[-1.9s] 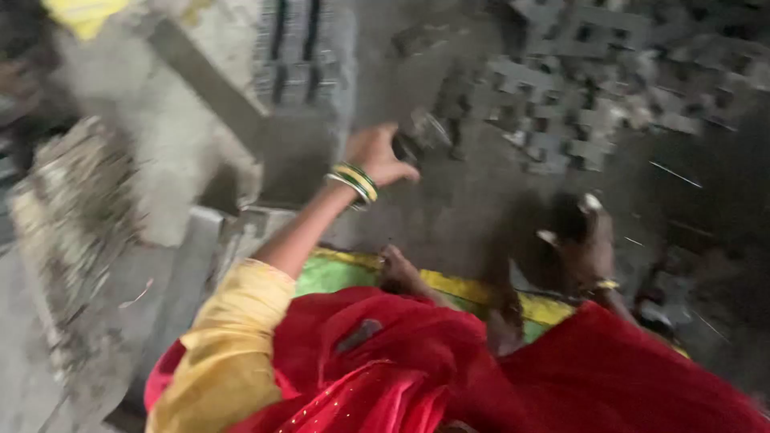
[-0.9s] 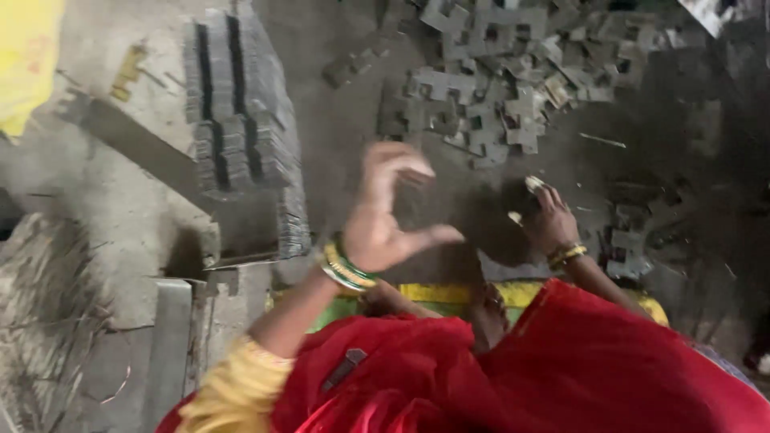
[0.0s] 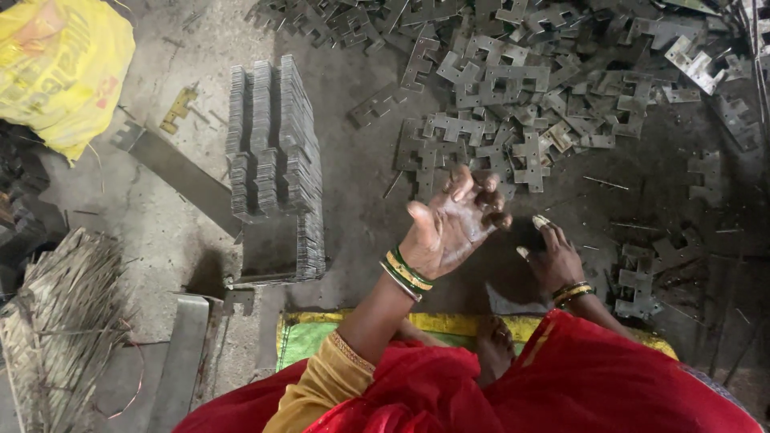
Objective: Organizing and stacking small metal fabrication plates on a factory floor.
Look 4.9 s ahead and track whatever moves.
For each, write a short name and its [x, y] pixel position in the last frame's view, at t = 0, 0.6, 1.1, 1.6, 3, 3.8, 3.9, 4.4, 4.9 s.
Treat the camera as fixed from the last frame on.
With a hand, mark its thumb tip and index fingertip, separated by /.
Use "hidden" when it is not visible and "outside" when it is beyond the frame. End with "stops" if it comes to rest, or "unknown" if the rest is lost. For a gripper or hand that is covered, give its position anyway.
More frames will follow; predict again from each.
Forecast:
left hand: [407, 208]/[469, 183] [417, 190]/[450, 191] [442, 192]/[448, 190] [447, 197]/[444, 189] [442, 192]/[438, 204] [443, 188]/[442, 199] [443, 186]/[442, 197] [446, 188]/[447, 193] [453, 211]/[453, 217]

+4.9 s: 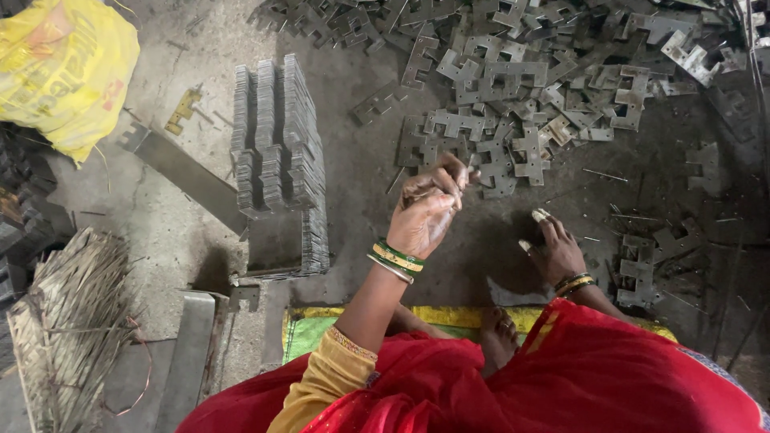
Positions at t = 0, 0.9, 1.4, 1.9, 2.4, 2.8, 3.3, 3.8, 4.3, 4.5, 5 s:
small stack of notched metal plates: [272, 179] [272, 179] [272, 179] [272, 179] [272, 179] [258, 180] [259, 170] hidden hidden hidden hidden
left hand: [451, 203]/[450, 210] [449, 197]/[449, 188] [446, 193]/[443, 189] [448, 191]/[443, 192] [172, 152]/[165, 147] [175, 165]/[215, 150] [183, 159]/[226, 146] [169, 144]/[141, 154] [436, 166]/[426, 164] [446, 174]/[434, 165] [417, 184]/[407, 176]
right hand: [525, 245]/[539, 216] [527, 247]/[539, 217] [527, 250]/[541, 220] [540, 254]/[547, 217] [470, 186]/[469, 185] [276, 219]/[283, 139] [274, 209]/[290, 145] [327, 184]/[320, 148] [597, 141]/[601, 117] [560, 158]/[567, 157] [512, 171]/[533, 146]

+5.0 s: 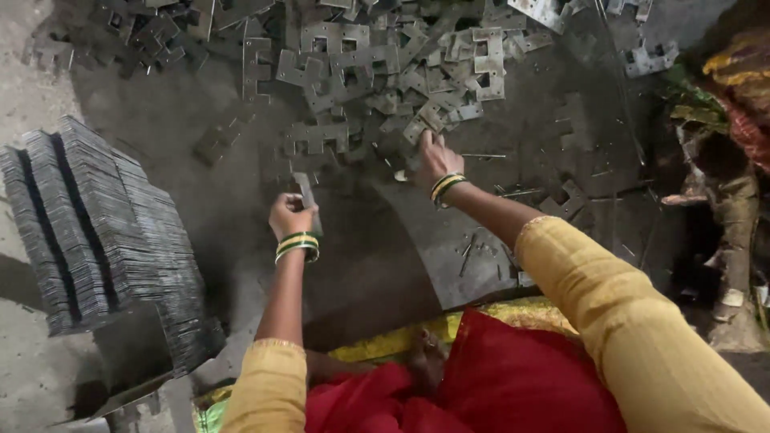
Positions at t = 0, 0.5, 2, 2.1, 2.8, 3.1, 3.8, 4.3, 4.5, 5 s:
handful of notched metal hinge plates: [307, 202] [313, 229] [332, 230] [333, 228] [365, 227] [355, 211] [347, 188] [335, 213] [347, 209] [368, 224]
left hand: [312, 207]/[298, 201] [321, 236]/[308, 227] [336, 228]/[321, 225] [335, 231]/[324, 227] [379, 237]/[364, 208] [363, 220]/[360, 211] [355, 212]/[352, 197] [311, 183]/[323, 199] [323, 191]/[334, 192] [362, 214]/[362, 205]
right hand: [413, 174]/[429, 140] [444, 135]/[428, 123] [504, 101]/[512, 95] [486, 90]/[497, 74] [448, 111]/[446, 97] [429, 136]/[414, 123] [455, 109]/[455, 108] [434, 169]/[429, 150] [420, 188]/[418, 154] [475, 210]/[464, 184]

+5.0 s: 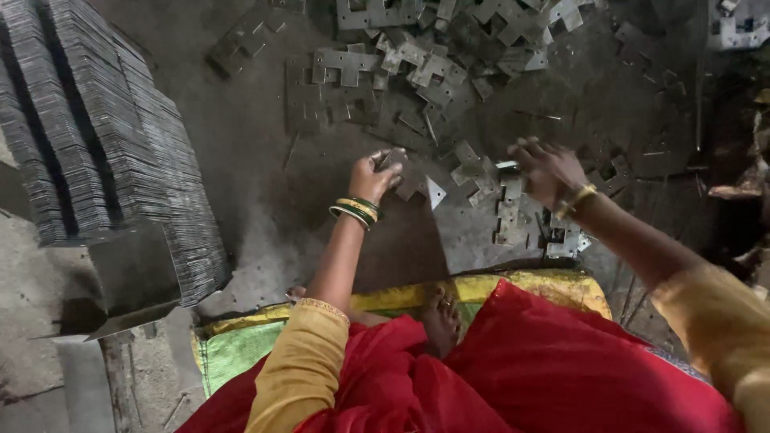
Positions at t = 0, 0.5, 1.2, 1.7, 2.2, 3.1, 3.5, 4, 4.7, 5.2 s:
handful of notched metal hinge plates: [404, 176] [409, 181] [408, 183] [386, 187] [388, 189] [383, 195] [380, 199] [380, 212] [384, 207] [384, 217]
two-pronged metal wire rake: hidden hidden hidden hidden [702, 2] [567, 80] [528, 129] outside [576, 6] outside
left hand: [400, 164]/[399, 155] [401, 145]/[401, 142] [415, 181]/[403, 157] [393, 185]/[376, 159] [390, 182]/[368, 158] [385, 187]/[367, 167] [379, 193]/[360, 174] [381, 202]/[361, 187] [387, 198]/[372, 181] [389, 201]/[375, 188]
right hand: [521, 178]/[515, 148] [490, 168]/[508, 135] [632, 261]/[659, 263] [655, 272]/[668, 260] [643, 109]/[671, 89] [516, 170]/[540, 143] [503, 234]/[522, 197] [646, 84]/[675, 62] [551, 129]/[573, 103] [496, 34]/[498, 34]

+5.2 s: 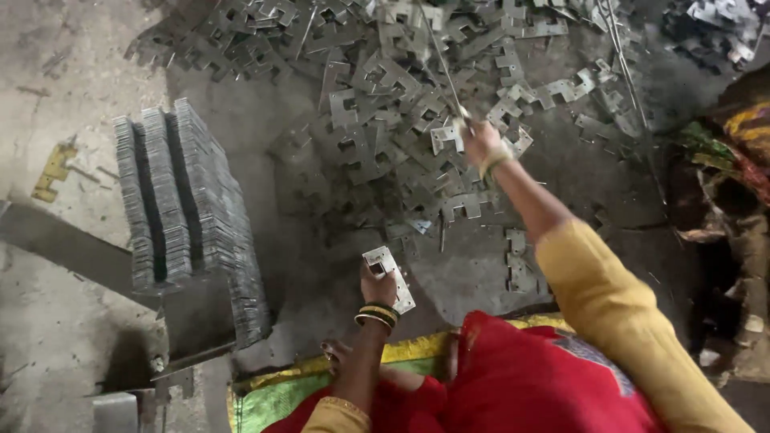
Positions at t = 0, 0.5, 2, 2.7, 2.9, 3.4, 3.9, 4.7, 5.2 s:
handful of notched metal hinge plates: [389, 279] [393, 272] [415, 270] [411, 269] [413, 270] [413, 268] [416, 266] [406, 306] [389, 311]
two-pronged metal wire rake: [443, 60] [459, 192] [614, 161] [575, 157] [594, 180] [629, 128] [611, 201] [664, 333] outside
left hand: [391, 263]/[378, 254] [394, 262]/[379, 251] [419, 264]/[402, 249] [419, 265]/[402, 247] [417, 262]/[395, 245] [420, 264]/[399, 244] [422, 260]/[406, 241] [411, 299]/[393, 279] [394, 306]/[372, 285]
right hand: [461, 126]/[463, 127] [493, 257]/[497, 239] [595, 191]/[605, 183] [550, 220]/[561, 202] [562, 239]/[571, 228] [600, 194]/[616, 171] [615, 287]/[622, 265] [645, 347]/[652, 331] [647, 409]/[663, 383]

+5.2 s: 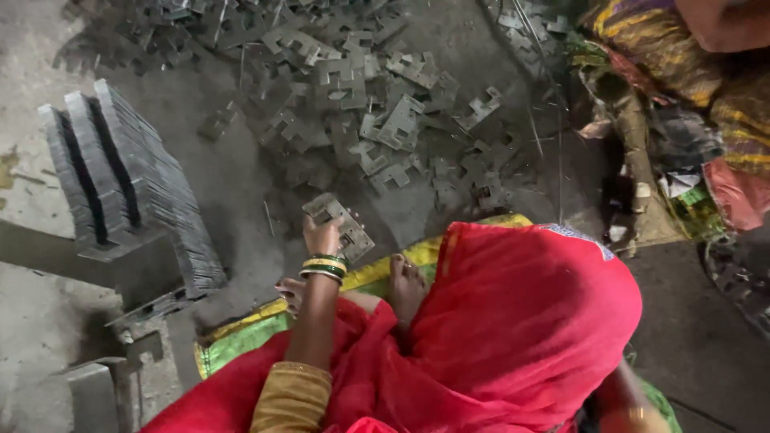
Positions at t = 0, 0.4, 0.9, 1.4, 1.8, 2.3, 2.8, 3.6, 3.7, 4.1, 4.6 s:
handful of notched metal hinge plates: [338, 226] [353, 227] [347, 179] [334, 155] [352, 153] [325, 154] [322, 157] [335, 158] [331, 155] [334, 154] [328, 157]
two-pronged metal wire rake: [550, 162] hidden hidden hidden [389, 82] [389, 82] [389, 82] [389, 82] [389, 82] [389, 82] hidden
left hand: [340, 218]/[321, 208] [354, 218]/[337, 207] [348, 169]/[342, 165] [316, 133]/[325, 134] [322, 137]/[329, 130] [294, 135]/[323, 130] [310, 147]/[318, 142] [308, 144]/[334, 143] [308, 141]/[333, 140] [299, 140]/[333, 140] [301, 140]/[331, 140]
right hand: [529, 231]/[542, 212] [563, 234]/[573, 212] [485, 167]/[480, 144] [427, 122]/[406, 116] [387, 126]/[389, 115] [375, 134]/[357, 119] [380, 142]/[388, 124] [365, 90]/[353, 66] [369, 92]/[360, 70] [366, 126]/[339, 104] [355, 84]/[346, 87]

